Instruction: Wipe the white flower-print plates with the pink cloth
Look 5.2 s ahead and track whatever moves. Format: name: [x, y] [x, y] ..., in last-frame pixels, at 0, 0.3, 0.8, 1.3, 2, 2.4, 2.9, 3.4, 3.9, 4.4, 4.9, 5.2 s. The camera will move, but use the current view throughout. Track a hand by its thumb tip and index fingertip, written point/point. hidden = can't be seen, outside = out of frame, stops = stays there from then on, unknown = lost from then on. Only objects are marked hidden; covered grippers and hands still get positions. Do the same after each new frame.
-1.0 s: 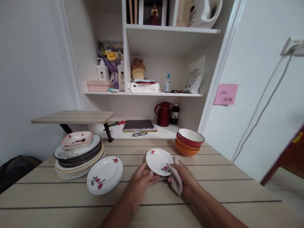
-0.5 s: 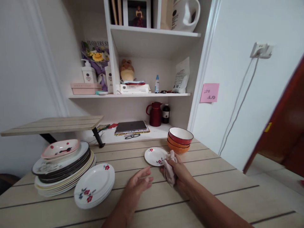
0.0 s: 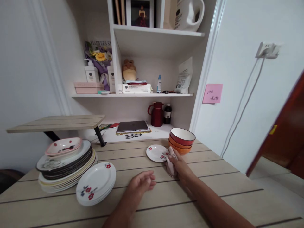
white flower-print plate: [96, 182] [96, 182] [96, 182] [96, 182] [96, 182] [98, 187] [99, 187] [134, 186] [147, 176] [143, 181] [144, 182] [140, 179]
pink cloth: [171, 163] [167, 165] [157, 167] [160, 171] [157, 172] [156, 184] [133, 223] [158, 210] [172, 195] [169, 162] [147, 175] [144, 174]
left hand: [151, 178]/[153, 174] [154, 182]/[156, 178] [151, 187]/[159, 181] [123, 180]/[125, 160] [97, 210]/[104, 200] [96, 213]/[103, 200] [98, 209]/[104, 203] [121, 218]/[127, 198] [146, 170]/[149, 165] [142, 176]/[143, 171] [142, 175]/[144, 166] [139, 173]/[141, 165]
right hand: [168, 155]/[169, 148] [167, 160]/[165, 148] [160, 171]/[155, 164] [160, 170]/[156, 162] [157, 173]/[154, 167] [151, 180]/[148, 173] [121, 196]/[120, 209] [139, 186]/[135, 173] [157, 170]/[153, 161] [171, 160]/[175, 147] [153, 175]/[148, 171] [150, 186]/[147, 175]

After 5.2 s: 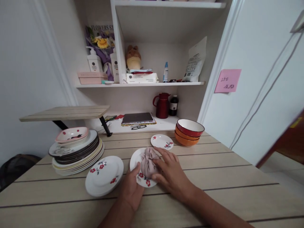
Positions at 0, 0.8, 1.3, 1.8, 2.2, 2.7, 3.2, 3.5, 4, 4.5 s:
white flower-print plate: [145, 167] [157, 173] [148, 168] [154, 172] [149, 170] [160, 177] [157, 176] [154, 174] [158, 178] [160, 181]
pink cloth: [150, 163] [155, 165] [155, 173] [153, 169] [156, 168] [161, 158] [154, 171] [161, 166] [158, 161] [155, 173]
left hand: [144, 161]/[146, 154] [149, 162]/[156, 158] [143, 159]/[153, 158] [149, 161]/[158, 158] [144, 160]/[154, 159] [147, 161]/[160, 159] [143, 161]/[159, 161] [142, 160]/[158, 158] [145, 162]/[159, 159] [144, 162]/[160, 161]
right hand: [155, 173]/[152, 164] [161, 172]/[150, 162] [161, 181]/[148, 176] [155, 188]/[149, 171] [166, 181]/[160, 177] [165, 170]/[161, 164] [155, 184]/[151, 174] [168, 178]/[161, 170] [160, 171]/[157, 163] [153, 181]/[151, 173]

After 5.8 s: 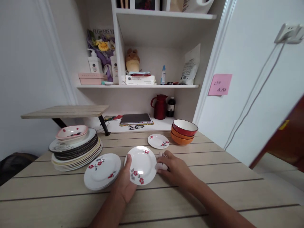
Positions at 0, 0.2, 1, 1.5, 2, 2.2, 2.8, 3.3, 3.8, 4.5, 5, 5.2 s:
white flower-print plate: [141, 165] [141, 164] [154, 178] [150, 170] [145, 166] [144, 165] [153, 171] [151, 171] [150, 171] [149, 171] [156, 176] [150, 171]
pink cloth: [161, 164] [163, 154] [151, 165] [150, 176] [155, 163] [149, 173] [158, 158] [149, 181] [160, 173] [155, 176] [162, 163] [156, 180]
left hand: [133, 155]/[141, 155] [135, 155]/[141, 154] [146, 159]/[156, 160] [141, 157]/[153, 157] [135, 156]/[146, 153] [134, 155]/[146, 154] [143, 157]/[155, 156] [138, 156]/[155, 160] [138, 157]/[150, 156] [139, 156]/[157, 158] [142, 160]/[158, 160] [140, 158]/[156, 158]
right hand: [160, 170]/[156, 163] [162, 159]/[158, 152] [147, 168]/[145, 162] [153, 175]/[147, 172] [155, 170]/[153, 161] [149, 178]/[144, 175] [160, 162]/[153, 156] [152, 185]/[144, 185] [160, 177]/[155, 172] [151, 182]/[149, 176] [159, 165]/[157, 165] [154, 183]/[148, 182]

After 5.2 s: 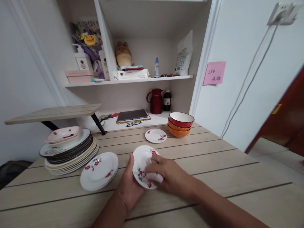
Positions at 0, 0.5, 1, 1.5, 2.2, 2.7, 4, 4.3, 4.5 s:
white flower-print plate: [147, 167] [142, 163] [146, 166] [148, 168] [143, 164] [149, 169] [156, 177] [153, 177] [143, 165]
pink cloth: [153, 175] [157, 167] [159, 161] [159, 157] [155, 167] [159, 157] [162, 152] [150, 168] [152, 175]
left hand: [136, 154]/[153, 153] [133, 153]/[146, 149] [136, 153]/[149, 150] [138, 154]/[151, 152] [135, 153]/[148, 150] [140, 154]/[152, 153] [145, 156]/[161, 160] [142, 156]/[157, 160] [133, 152]/[150, 152]
right hand: [151, 179]/[146, 178] [154, 170]/[152, 169] [155, 165]/[153, 163] [155, 162]/[152, 160] [153, 169]/[152, 168] [156, 159]/[155, 157] [157, 154]/[156, 154] [145, 175]/[141, 169] [152, 181]/[144, 182]

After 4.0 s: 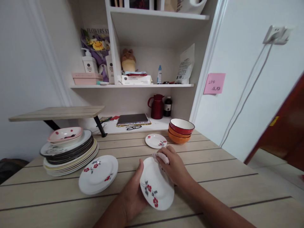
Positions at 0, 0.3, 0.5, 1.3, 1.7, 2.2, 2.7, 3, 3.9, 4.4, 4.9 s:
white flower-print plate: [156, 183] [153, 183] [143, 170] [152, 176] [145, 169] [143, 169] [154, 179] [146, 173] [151, 179] [145, 171] [158, 185]
pink cloth: [162, 158] [151, 173] [152, 181] [158, 164] [146, 186] [157, 169] [162, 159] [152, 179] [151, 178] [155, 172] [162, 159]
left hand: [146, 161]/[162, 165] [143, 160]/[158, 165] [135, 156]/[151, 156] [140, 158]/[154, 158] [135, 156]/[150, 158] [134, 156]/[147, 153] [143, 159]/[157, 158] [138, 157]/[154, 158] [142, 158]/[157, 161] [135, 155]/[151, 154] [146, 161]/[162, 163]
right hand: [158, 159]/[156, 159] [146, 180]/[142, 174] [152, 187]/[144, 187] [156, 166]/[153, 165] [146, 191]/[140, 190] [155, 168]/[152, 170] [159, 161]/[155, 162] [149, 182]/[145, 184] [149, 182]/[144, 182] [154, 175]/[150, 176] [159, 162]/[155, 160]

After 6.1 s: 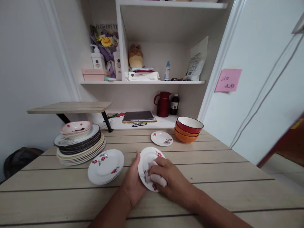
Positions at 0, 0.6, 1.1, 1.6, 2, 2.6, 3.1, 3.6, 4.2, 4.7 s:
white flower-print plate: [152, 169] [148, 164] [160, 176] [157, 174] [150, 165] [156, 171] [163, 181] [148, 162] [146, 161] [161, 178]
pink cloth: [157, 175] [160, 170] [170, 156] [160, 169] [162, 168] [166, 160] [163, 164] [157, 177] [159, 172] [166, 161]
left hand: [143, 152]/[159, 154] [139, 150]/[154, 148] [148, 155]/[164, 156] [147, 154]/[163, 156] [140, 150]/[154, 149] [144, 152]/[160, 152] [151, 157]/[168, 160] [138, 150]/[154, 149] [137, 149]/[153, 147] [149, 155]/[165, 157]
right hand: [155, 179]/[150, 180] [160, 172]/[155, 172] [167, 158]/[164, 158] [158, 171]/[154, 168] [163, 171]/[160, 170] [166, 162]/[161, 161] [162, 166]/[155, 163] [157, 181]/[150, 180] [159, 175]/[153, 174] [167, 163]/[160, 162]

